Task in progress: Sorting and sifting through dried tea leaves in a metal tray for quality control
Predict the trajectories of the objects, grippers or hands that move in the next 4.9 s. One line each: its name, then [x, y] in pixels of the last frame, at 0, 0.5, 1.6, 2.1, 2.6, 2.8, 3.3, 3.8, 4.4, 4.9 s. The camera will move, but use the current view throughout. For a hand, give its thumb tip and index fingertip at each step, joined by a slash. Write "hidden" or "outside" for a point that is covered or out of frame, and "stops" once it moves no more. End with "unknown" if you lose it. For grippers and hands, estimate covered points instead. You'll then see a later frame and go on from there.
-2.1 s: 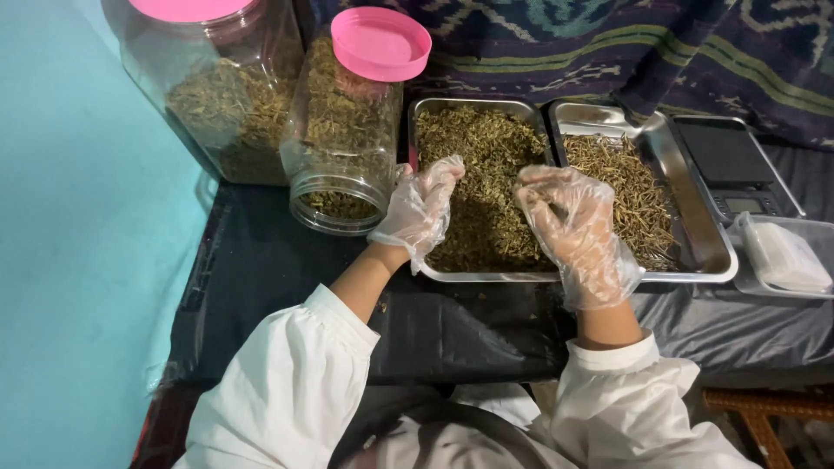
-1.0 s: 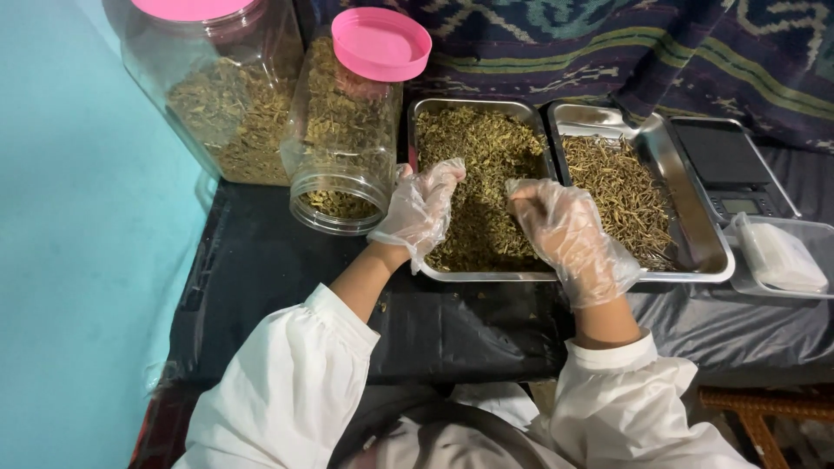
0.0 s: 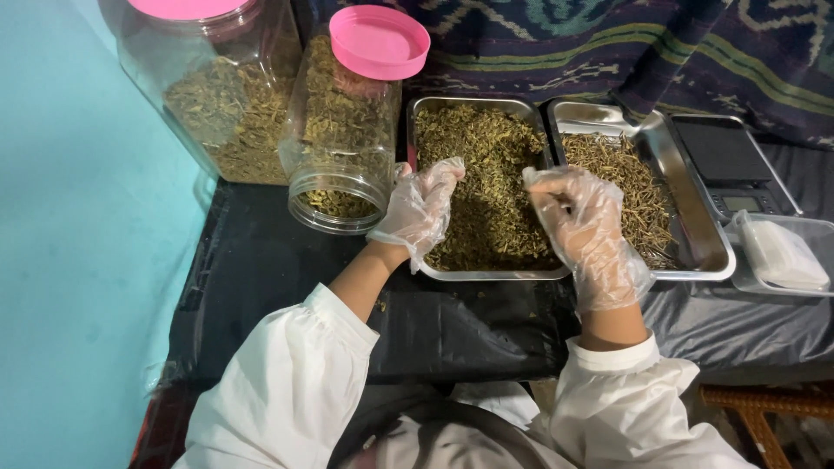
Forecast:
right hand: [528, 189]/[522, 186] [603, 156]/[603, 171] [520, 218]/[522, 211] [519, 221]/[513, 231] [513, 236]/[513, 225] [517, 235]/[514, 218] [586, 176]/[585, 170] [502, 257]/[489, 256] [517, 226]/[505, 217] [537, 210]/[526, 201]

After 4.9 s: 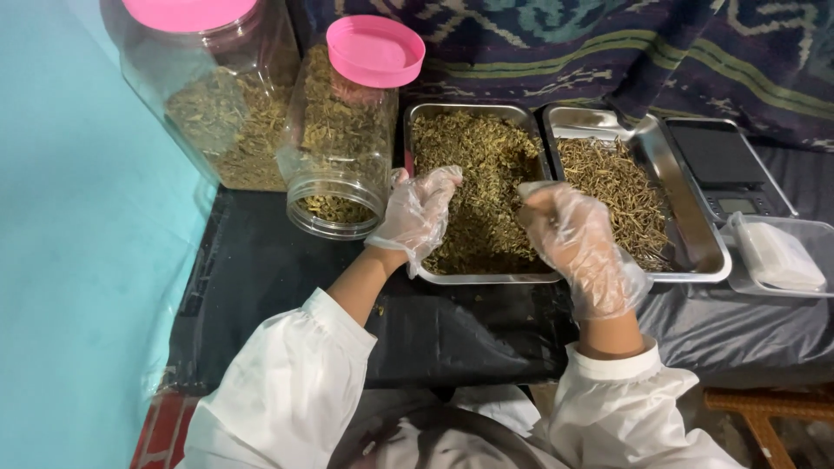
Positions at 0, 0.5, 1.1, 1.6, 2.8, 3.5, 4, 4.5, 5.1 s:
left hand: [401, 169]/[450, 176] [396, 168]/[443, 171] [401, 167]/[448, 171] [408, 169]/[436, 166] [421, 177]/[433, 158] [434, 189]/[442, 161] [433, 188]/[437, 162] [431, 186]/[436, 164] [402, 173]/[428, 165]
right hand: [531, 213]/[519, 204] [639, 204]/[629, 202] [523, 173]/[517, 171] [489, 153]/[504, 130] [478, 137]/[476, 137] [465, 151]/[476, 138] [437, 148]/[461, 117] [444, 161]/[458, 146] [446, 167]/[452, 146]

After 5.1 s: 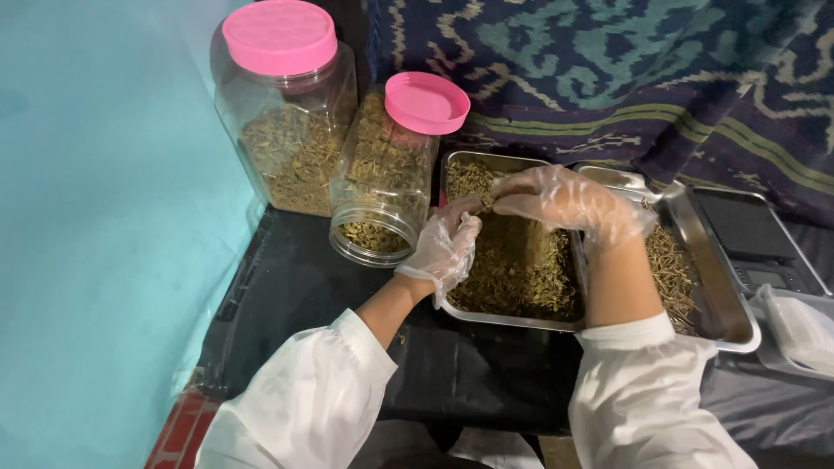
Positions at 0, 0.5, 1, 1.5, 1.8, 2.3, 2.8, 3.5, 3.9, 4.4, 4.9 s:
left hand: [438, 210]/[463, 206] [449, 217]/[472, 208] [439, 205]/[468, 202] [466, 222]/[469, 197] [465, 223]/[472, 201] [457, 218]/[469, 198] [461, 219]/[475, 194] [474, 220]/[486, 204] [474, 222]/[485, 206] stops
right hand: [487, 208]/[492, 190] [514, 277]/[498, 212] [523, 211]/[518, 186] [478, 249]/[477, 244] [502, 234]/[502, 226] [540, 226]/[531, 224] [551, 215]/[541, 214] [533, 231]/[533, 226] [599, 201]/[603, 201] [596, 210]/[598, 197] [540, 242]/[537, 197]

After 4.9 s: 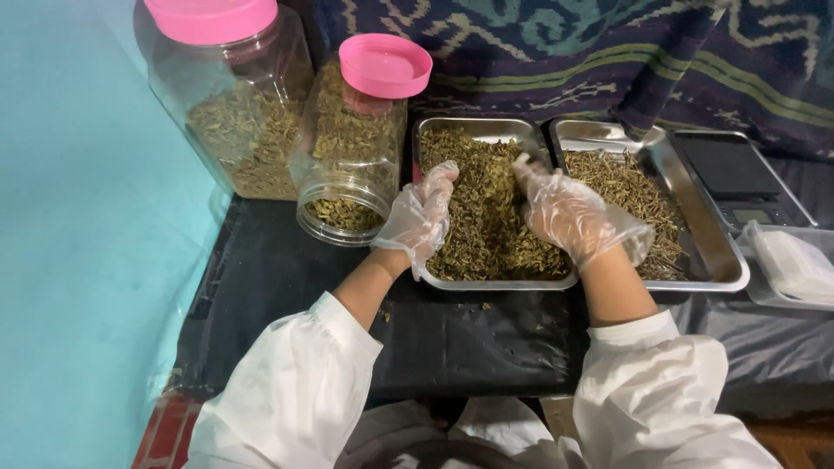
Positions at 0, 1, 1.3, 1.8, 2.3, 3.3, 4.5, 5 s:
right hand: [518, 201]/[512, 155] [531, 179]/[512, 164] [509, 188]/[512, 182] [494, 203]/[483, 192] [510, 188]/[498, 170] [504, 185]/[505, 179] [522, 189]/[508, 182] [524, 200]/[507, 186]

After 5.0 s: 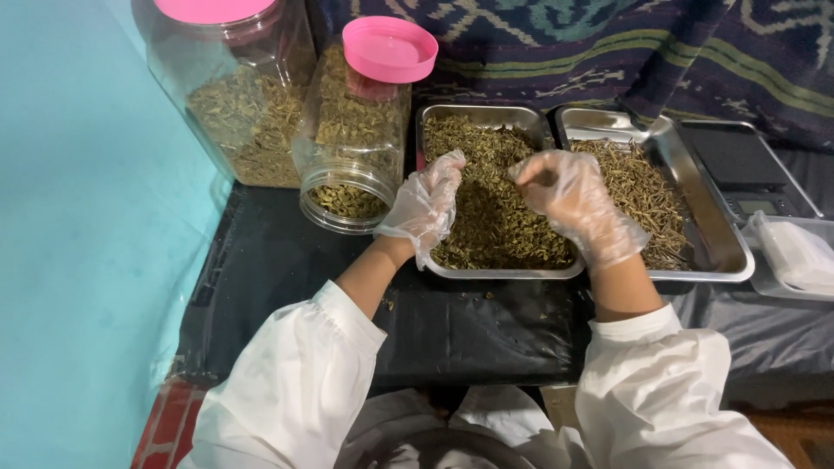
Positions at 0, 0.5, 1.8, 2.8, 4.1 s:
right hand: [530, 191]/[513, 177] [515, 192]/[493, 178] [618, 142]/[622, 132] [470, 197]/[465, 150] [533, 153]/[520, 139]

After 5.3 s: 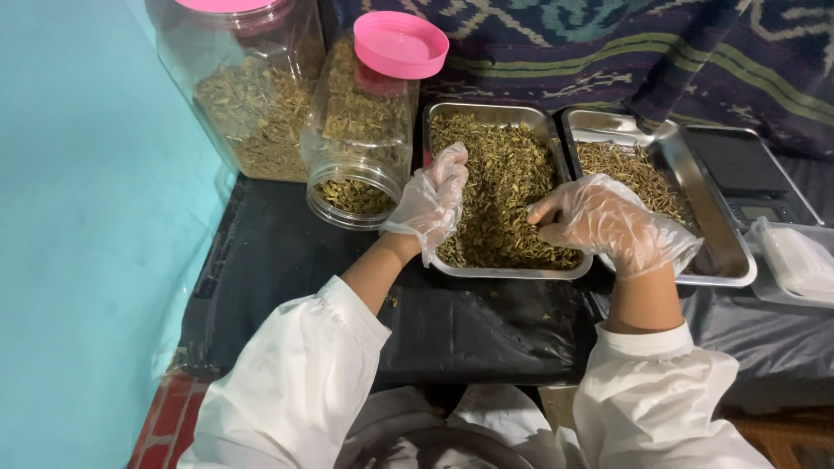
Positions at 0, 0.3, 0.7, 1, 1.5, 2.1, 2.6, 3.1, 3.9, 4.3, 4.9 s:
right hand: [547, 230]/[536, 219] [545, 226]/[535, 217] [537, 210]/[529, 199] [553, 184]/[545, 174] [569, 180]/[568, 172] [524, 219]/[515, 213] [627, 151]/[625, 184] [559, 188]/[552, 189] [553, 185]/[542, 167] [596, 163]/[591, 154] [597, 204]/[586, 201]

